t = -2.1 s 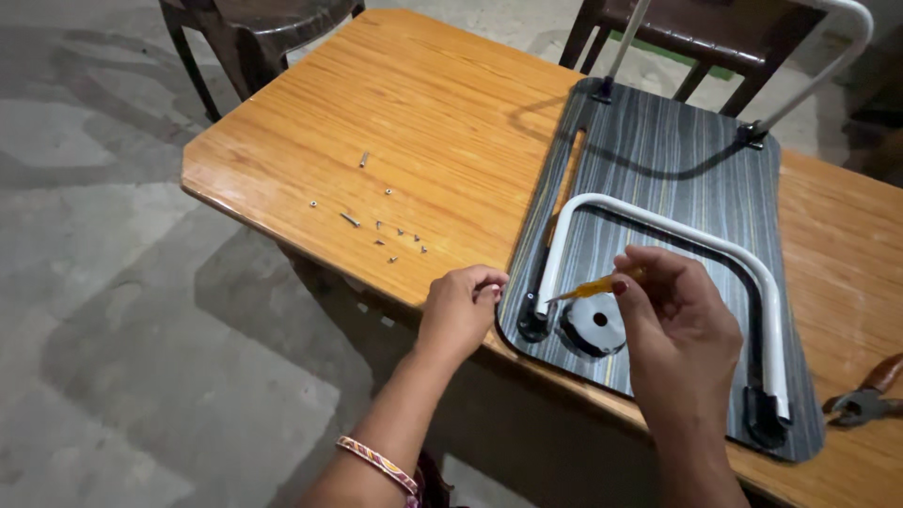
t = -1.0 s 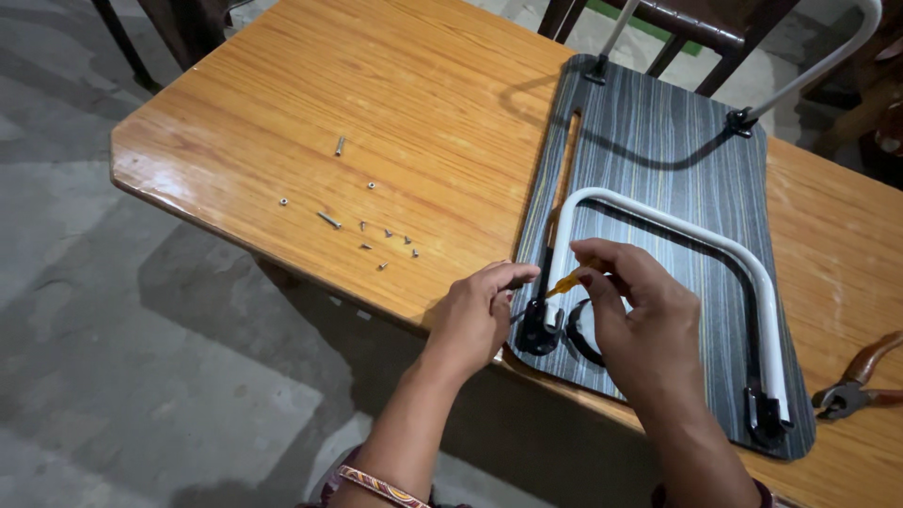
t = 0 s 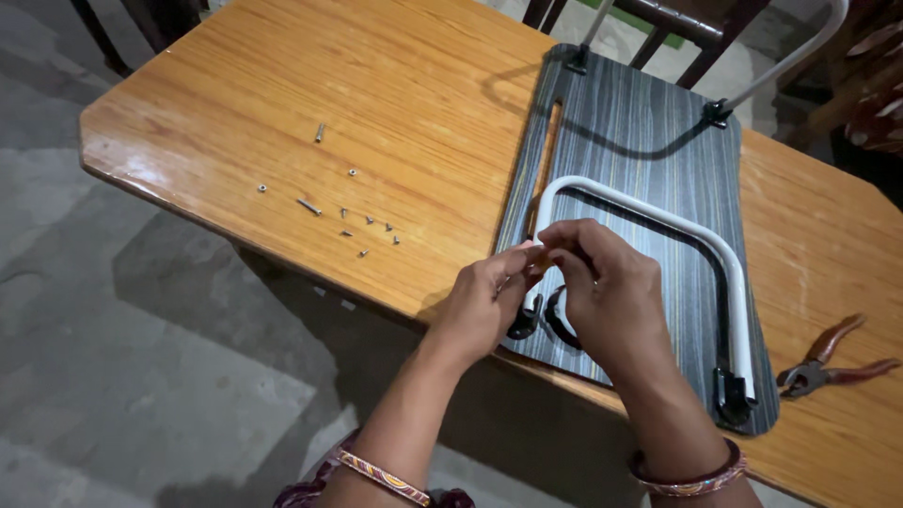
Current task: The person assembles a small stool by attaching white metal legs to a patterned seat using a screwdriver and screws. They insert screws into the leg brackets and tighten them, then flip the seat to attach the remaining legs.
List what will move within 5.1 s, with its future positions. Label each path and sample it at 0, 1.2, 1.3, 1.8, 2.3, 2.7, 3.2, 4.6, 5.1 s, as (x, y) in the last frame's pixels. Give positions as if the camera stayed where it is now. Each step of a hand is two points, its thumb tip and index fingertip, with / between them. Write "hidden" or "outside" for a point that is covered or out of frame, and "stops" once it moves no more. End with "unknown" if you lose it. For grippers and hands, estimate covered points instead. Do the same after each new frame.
right hand: (560, 251)/(551, 235) (566, 246)/(562, 234) (565, 248)/(553, 233) (568, 248)/(561, 234) (565, 241)/(574, 229) (558, 237)/(576, 228) (559, 243)/(575, 233) (556, 247)/(561, 232) (559, 249)/(553, 221)

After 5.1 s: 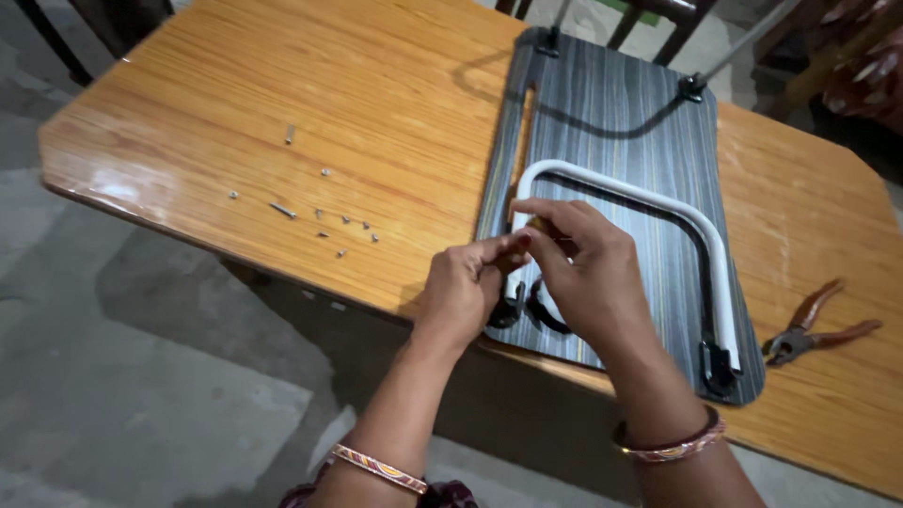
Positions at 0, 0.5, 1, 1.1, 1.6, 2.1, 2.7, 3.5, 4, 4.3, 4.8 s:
right hand: (525, 231)/(517, 203) (531, 229)/(528, 186) (529, 237)/(523, 212) (531, 237)/(528, 215) (526, 227)/(542, 212) (526, 229)/(535, 212) (528, 233)/(524, 214) (518, 235)/(499, 207) (527, 233)/(534, 215) (531, 235)/(524, 223) (522, 222)/(529, 197)

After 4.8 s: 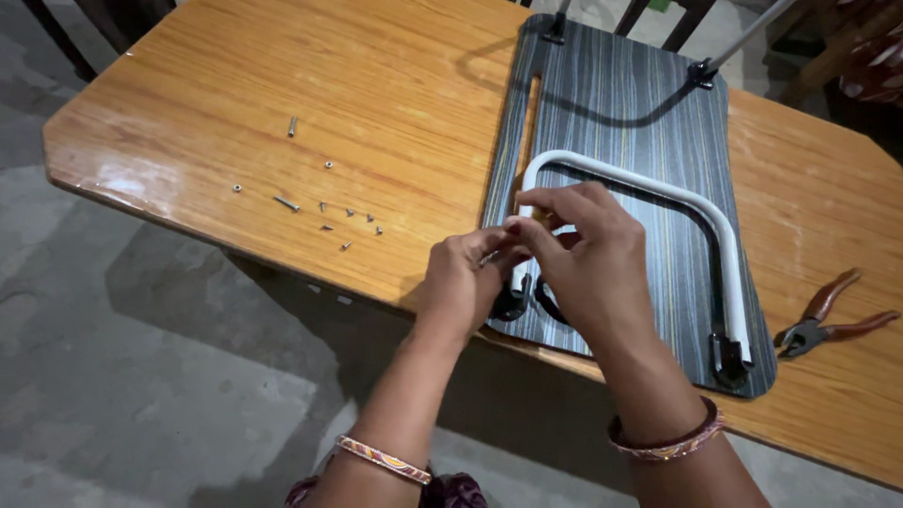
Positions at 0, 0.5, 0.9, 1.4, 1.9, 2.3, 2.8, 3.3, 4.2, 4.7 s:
right hand: (519, 222)/(526, 197) (512, 237)/(514, 187) (526, 227)/(525, 202) (527, 237)/(512, 213) (522, 219)/(531, 204) (520, 221)/(527, 206) (516, 236)/(499, 213) (521, 226)/(532, 216) (527, 221)/(523, 201) (527, 232)/(529, 220)

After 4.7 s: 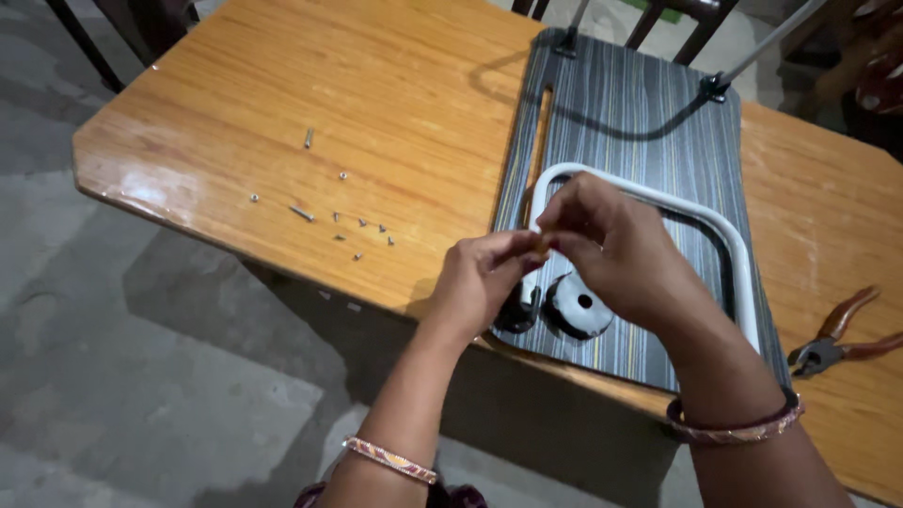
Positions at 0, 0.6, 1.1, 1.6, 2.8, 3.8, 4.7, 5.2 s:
right hand: (548, 239)/(549, 227) (544, 225)/(541, 209) (551, 238)/(537, 224) (553, 227)/(550, 210) (538, 231)/(537, 208) (550, 233)/(541, 206) (548, 241)/(534, 208) (535, 241)/(547, 223)

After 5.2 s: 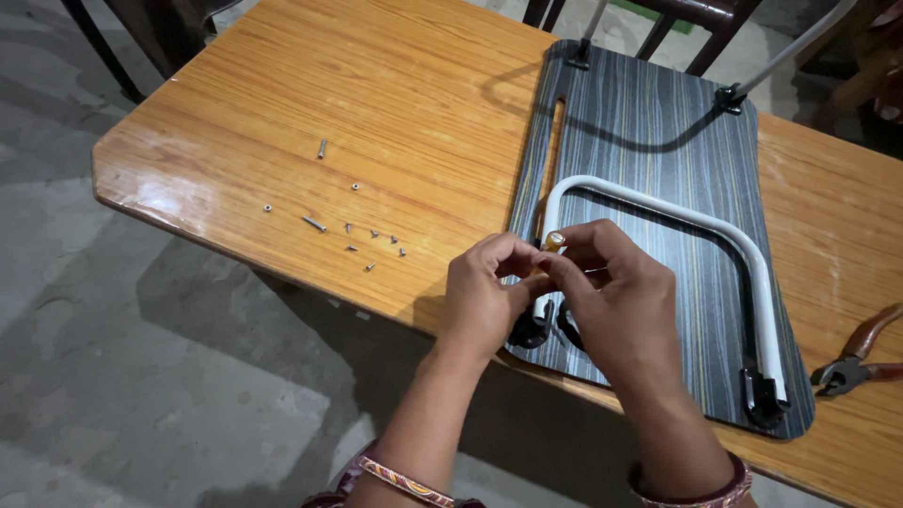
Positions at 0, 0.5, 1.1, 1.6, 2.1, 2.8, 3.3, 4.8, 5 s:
yellow-handled screwdriver: (547, 258) (554, 261) (568, 263) (573, 266) (579, 267) (590, 268) (605, 276) (582, 275) (586, 279)
left hand: (553, 278)/(541, 264) (545, 282)/(563, 251) (519, 297)/(528, 285) (523, 293)/(525, 291) (516, 291)/(522, 266) (508, 281)/(522, 276) (496, 294)/(525, 288) (510, 305)/(528, 284) (513, 312)/(528, 286)
right hand: (548, 260)/(560, 242) (562, 256)/(544, 222) (582, 247)/(582, 215) (589, 249)/(586, 224) (597, 247)/(595, 220) (611, 247)/(611, 219) (644, 246)/(643, 235) (607, 242)/(601, 241) (614, 254)/(609, 250)

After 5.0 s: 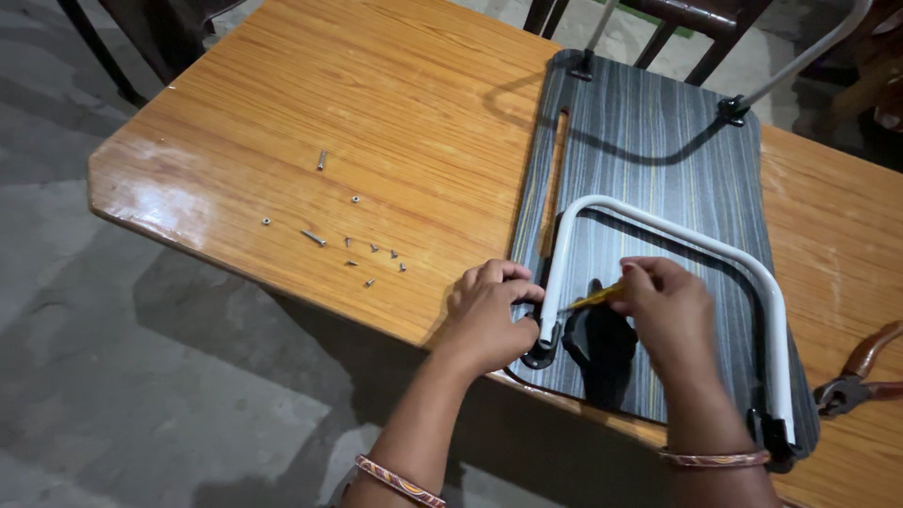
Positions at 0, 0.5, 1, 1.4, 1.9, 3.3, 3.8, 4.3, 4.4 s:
yellow-handled screwdriver: (600, 296) (608, 290) (614, 300) (607, 298) (608, 296) (605, 298) (607, 296) (578, 337) (574, 341)
left hand: (526, 330)/(541, 303) (515, 325)/(545, 301) (515, 323)/(545, 302) (530, 311)/(540, 302) (525, 297)/(525, 297) (418, 264)/(422, 255) (471, 308)/(481, 290) (500, 344)/(520, 323) (506, 355)/(524, 325)
right hand: (629, 273)/(624, 268) (644, 263)/(638, 259) (649, 272)/(642, 267) (643, 275)/(634, 271) (644, 285)/(637, 276) (644, 289)/(638, 284) (634, 289)/(651, 284) (598, 322)/(605, 297) (581, 327)/(587, 295)

